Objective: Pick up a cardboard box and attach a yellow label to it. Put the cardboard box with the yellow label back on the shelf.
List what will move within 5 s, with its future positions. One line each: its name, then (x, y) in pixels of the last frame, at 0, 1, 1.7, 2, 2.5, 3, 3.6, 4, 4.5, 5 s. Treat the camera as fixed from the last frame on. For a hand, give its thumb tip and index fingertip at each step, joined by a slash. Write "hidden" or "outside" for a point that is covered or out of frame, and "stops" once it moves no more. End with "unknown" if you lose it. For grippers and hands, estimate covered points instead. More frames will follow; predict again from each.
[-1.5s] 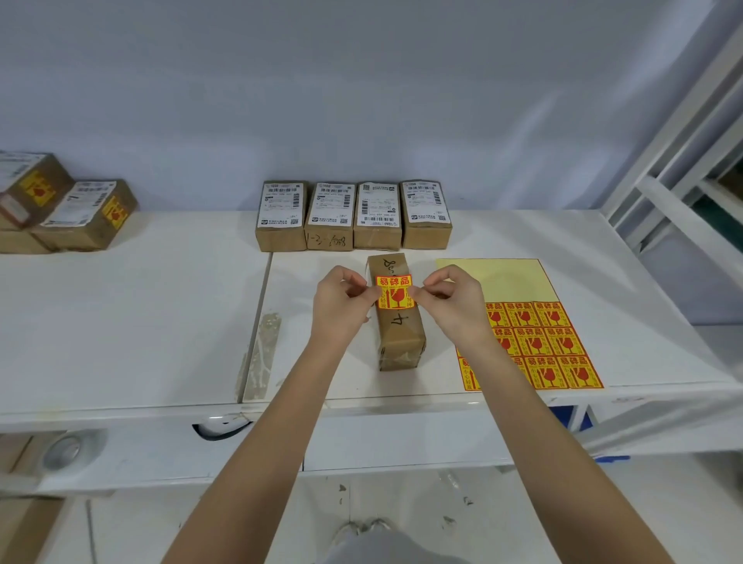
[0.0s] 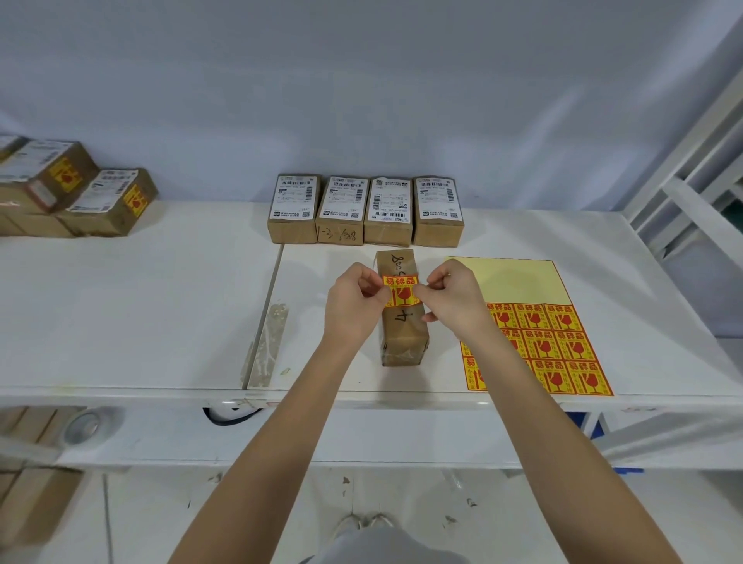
cardboard box with shipping label: (402, 309) (402, 309) (402, 309) (402, 309) (402, 309) (402, 309) (403, 304) (366, 294) (276, 246) (202, 210)
yellow fragile label: (401, 291) hidden (396, 288) (399, 289) (401, 291) (405, 288) (406, 285) (370, 275) (286, 226) (224, 201)
left hand: (385, 288)/(382, 283) (395, 297)/(393, 257) (395, 294)/(385, 257) (393, 301)/(390, 264) (400, 306)/(400, 264) (402, 308)/(402, 266) (413, 279)/(403, 266) (374, 282)/(345, 268) (287, 235)/(255, 234) (225, 201)/(187, 196)
right hand: (415, 286)/(427, 280) (392, 306)/(396, 266) (397, 310)/(404, 270) (400, 311)/(408, 270) (404, 315)/(405, 277) (407, 328)/(405, 290) (414, 306)/(407, 281) (382, 291)/(374, 271) (303, 234)/(305, 233) (272, 206)/(289, 190)

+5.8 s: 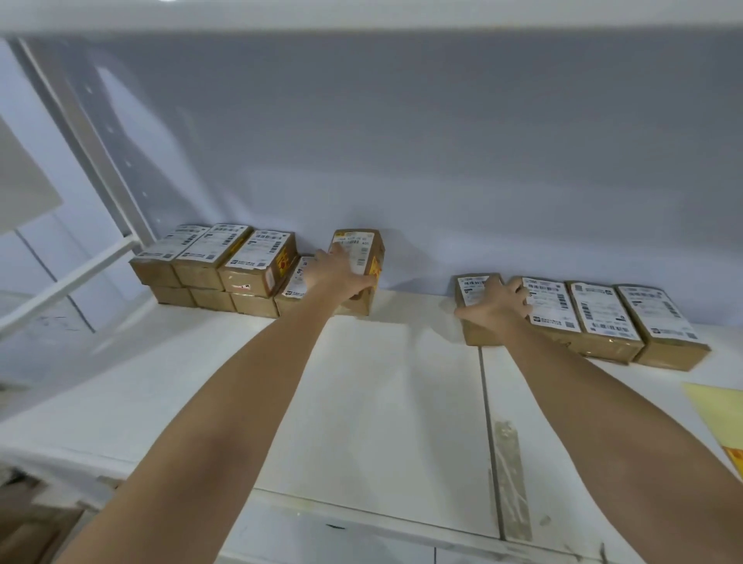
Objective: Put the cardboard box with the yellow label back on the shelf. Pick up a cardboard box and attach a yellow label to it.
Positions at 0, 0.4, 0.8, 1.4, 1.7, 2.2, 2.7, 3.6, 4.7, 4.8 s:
cardboard box with shipping label: (355, 267) (309, 251) (309, 258) (308, 258) (309, 257) (302, 265) (302, 265) (302, 265) (302, 265) hidden
cardboard box with shipping label: (479, 308) (457, 301) (454, 314) (454, 313) (451, 310) (470, 290) (560, 326) (694, 468) (670, 467) (670, 467)
yellow fragile label: (375, 266) hidden hidden hidden hidden (323, 265) (323, 265) (323, 265) hidden hidden
left hand: (377, 278)/(336, 247) (327, 274)/(288, 239) (325, 276)/(288, 249) (328, 269)/(291, 248) (329, 260)/(292, 239) (474, 281)/(445, 276) (556, 313)/(528, 297) (741, 441)/(673, 425) outside outside
right hand: (454, 313)/(495, 285) (431, 292)/(474, 279) (430, 311)/(471, 293) (430, 319)/(472, 295) (431, 316)/(468, 296) (458, 311)/(492, 279) (596, 335)/(598, 318) (718, 466)/(734, 435) outside outside

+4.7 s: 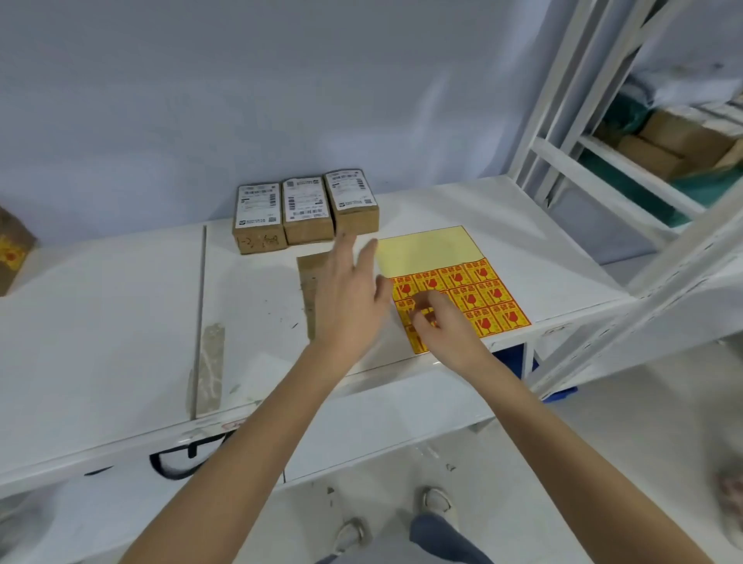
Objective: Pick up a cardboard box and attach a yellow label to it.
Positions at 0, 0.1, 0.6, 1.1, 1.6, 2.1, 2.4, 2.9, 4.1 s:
yellow fragile label: (479, 271) (479, 271) (479, 271) (479, 271) (476, 272) (491, 276) (519, 262) (508, 244) (344, 262)
left hand: (379, 272)/(368, 238) (417, 280)/(409, 247) (472, 279)/(459, 256) (480, 276)/(455, 259) (482, 276)/(455, 257) (479, 275)/(455, 257) (474, 278)/(455, 255) (486, 238)/(474, 232) (318, 249)/(321, 262)
right hand: (411, 309)/(410, 299) (428, 305)/(428, 297) (492, 277)/(485, 265) (478, 262)/(462, 252) (476, 266)/(467, 263) (503, 270)/(502, 269) (526, 258)/(524, 253) (520, 246)/(516, 227) (360, 253)/(361, 265)

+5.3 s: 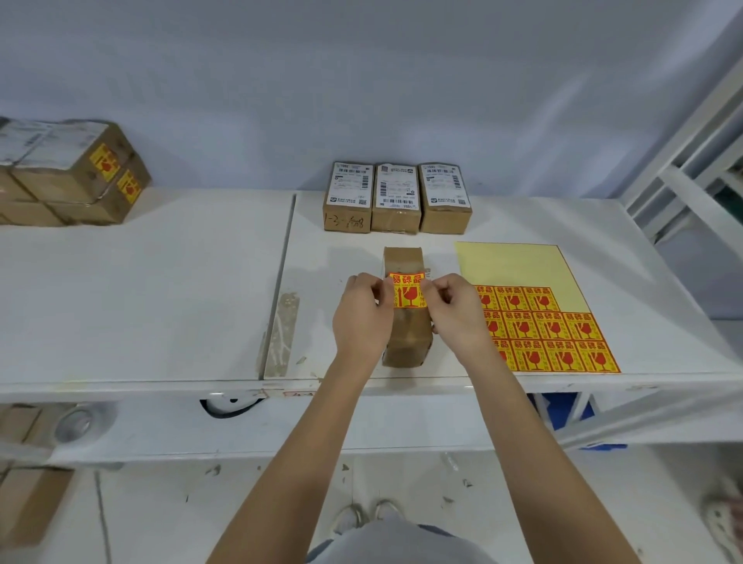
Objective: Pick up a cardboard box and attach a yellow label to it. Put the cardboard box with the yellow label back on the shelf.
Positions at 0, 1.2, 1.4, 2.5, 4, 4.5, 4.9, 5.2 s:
cardboard box with shipping label: (406, 308) (406, 308) (406, 308) (406, 308) (404, 304) (349, 256) (294, 222) (273, 207)
yellow fragile label: (406, 290) (405, 292) (405, 292) (405, 292) (408, 290) (360, 247) (310, 212) (292, 204)
left hand: (385, 275)/(382, 285) (388, 279)/(381, 286) (388, 280)/(381, 286) (403, 299)/(398, 268) (406, 279)/(390, 264) (361, 245)/(322, 241) (323, 207)/(266, 216) (294, 203)/(245, 193)
right hand: (424, 275)/(424, 292) (420, 280)/(424, 289) (421, 281)/(440, 286) (413, 305)/(411, 266) (419, 304)/(407, 282) (376, 256)/(363, 249) (349, 200)/(355, 195) (331, 191)/(353, 177)

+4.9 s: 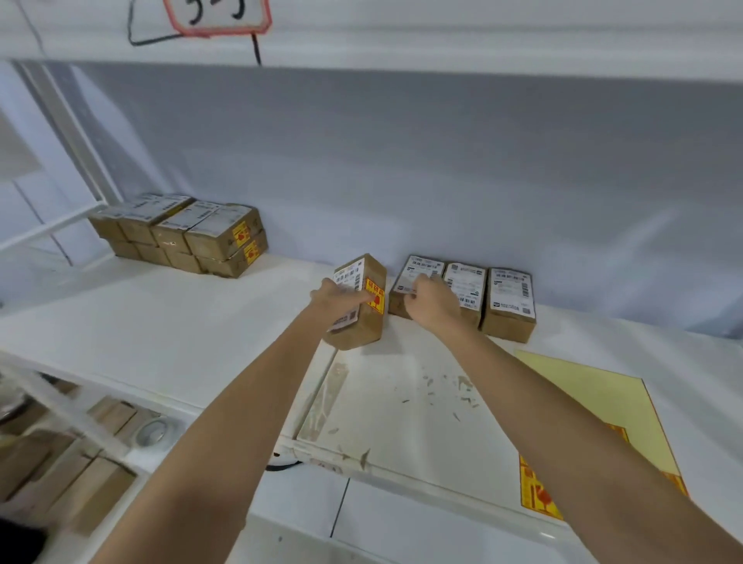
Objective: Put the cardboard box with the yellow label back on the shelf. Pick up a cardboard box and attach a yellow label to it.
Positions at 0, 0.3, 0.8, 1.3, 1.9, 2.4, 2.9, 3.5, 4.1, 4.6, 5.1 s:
cardboard box with shipping label: (358, 301) (347, 287) (350, 277) (323, 277) (277, 286) (266, 287) (258, 264) (267, 255) stops
cardboard box with shipping label: (416, 283) (415, 285) (397, 284) (388, 281) (350, 283) (335, 293) (318, 288) (331, 290) (328, 301) (373, 349) (445, 397)
yellow fragile label: (374, 295) (364, 286) (368, 276) (338, 277) (308, 285) (282, 291) hidden hidden hidden hidden hidden
left hand: (383, 294)/(339, 292) (364, 285)/(328, 270) (362, 272)/(334, 259) (332, 275)/(305, 258) (288, 292)/(268, 261) (269, 301)/(256, 278) (255, 281)/(246, 264) (265, 268)/(256, 247) (311, 274)/(313, 272) (367, 336)/(377, 312) (433, 377)/(438, 353)
right hand: (410, 290)/(418, 287) (397, 280)/(421, 270) (382, 292)/(392, 273) (363, 282)/(396, 262) (326, 290)/(353, 268) (309, 298)/(341, 279) (289, 280)/(328, 277) (303, 282)/(341, 280) (299, 298)/(341, 289) (342, 343)/(384, 339) (439, 409)/(465, 411)

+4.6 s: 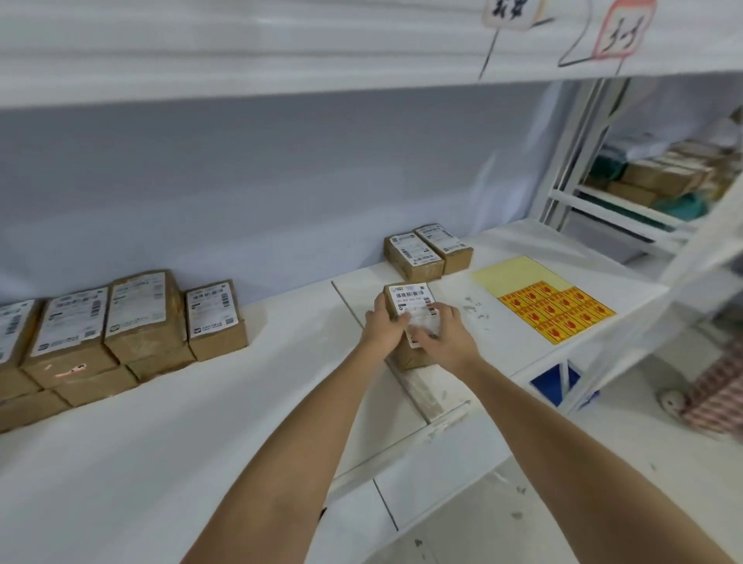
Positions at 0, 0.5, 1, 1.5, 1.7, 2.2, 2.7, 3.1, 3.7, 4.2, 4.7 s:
cardboard box with shipping label: (413, 323) (479, 321) (507, 318) (503, 309) (502, 310) (494, 315) (498, 313) (503, 309) (484, 308) (485, 312) (481, 316)
left hand: (408, 315)/(393, 296) (473, 310)/(456, 297) (501, 309)/(489, 308) (509, 292)/(491, 275) (519, 289)/(497, 270) (499, 302)/(479, 281) (523, 305)/(504, 297) (561, 299)/(551, 294) (512, 292)/(484, 270) (501, 293)/(482, 265) (562, 297)/(535, 292)
right hand: (413, 326)/(433, 305) (505, 320)/(506, 316) (538, 314)/(538, 309) (523, 307)/(528, 294) (517, 313)/(523, 297) (524, 309)/(505, 295) (535, 299)/(524, 288) (563, 290)/(551, 279) (548, 293)/(533, 285) (542, 294)/(528, 290) (553, 284)/(542, 274)

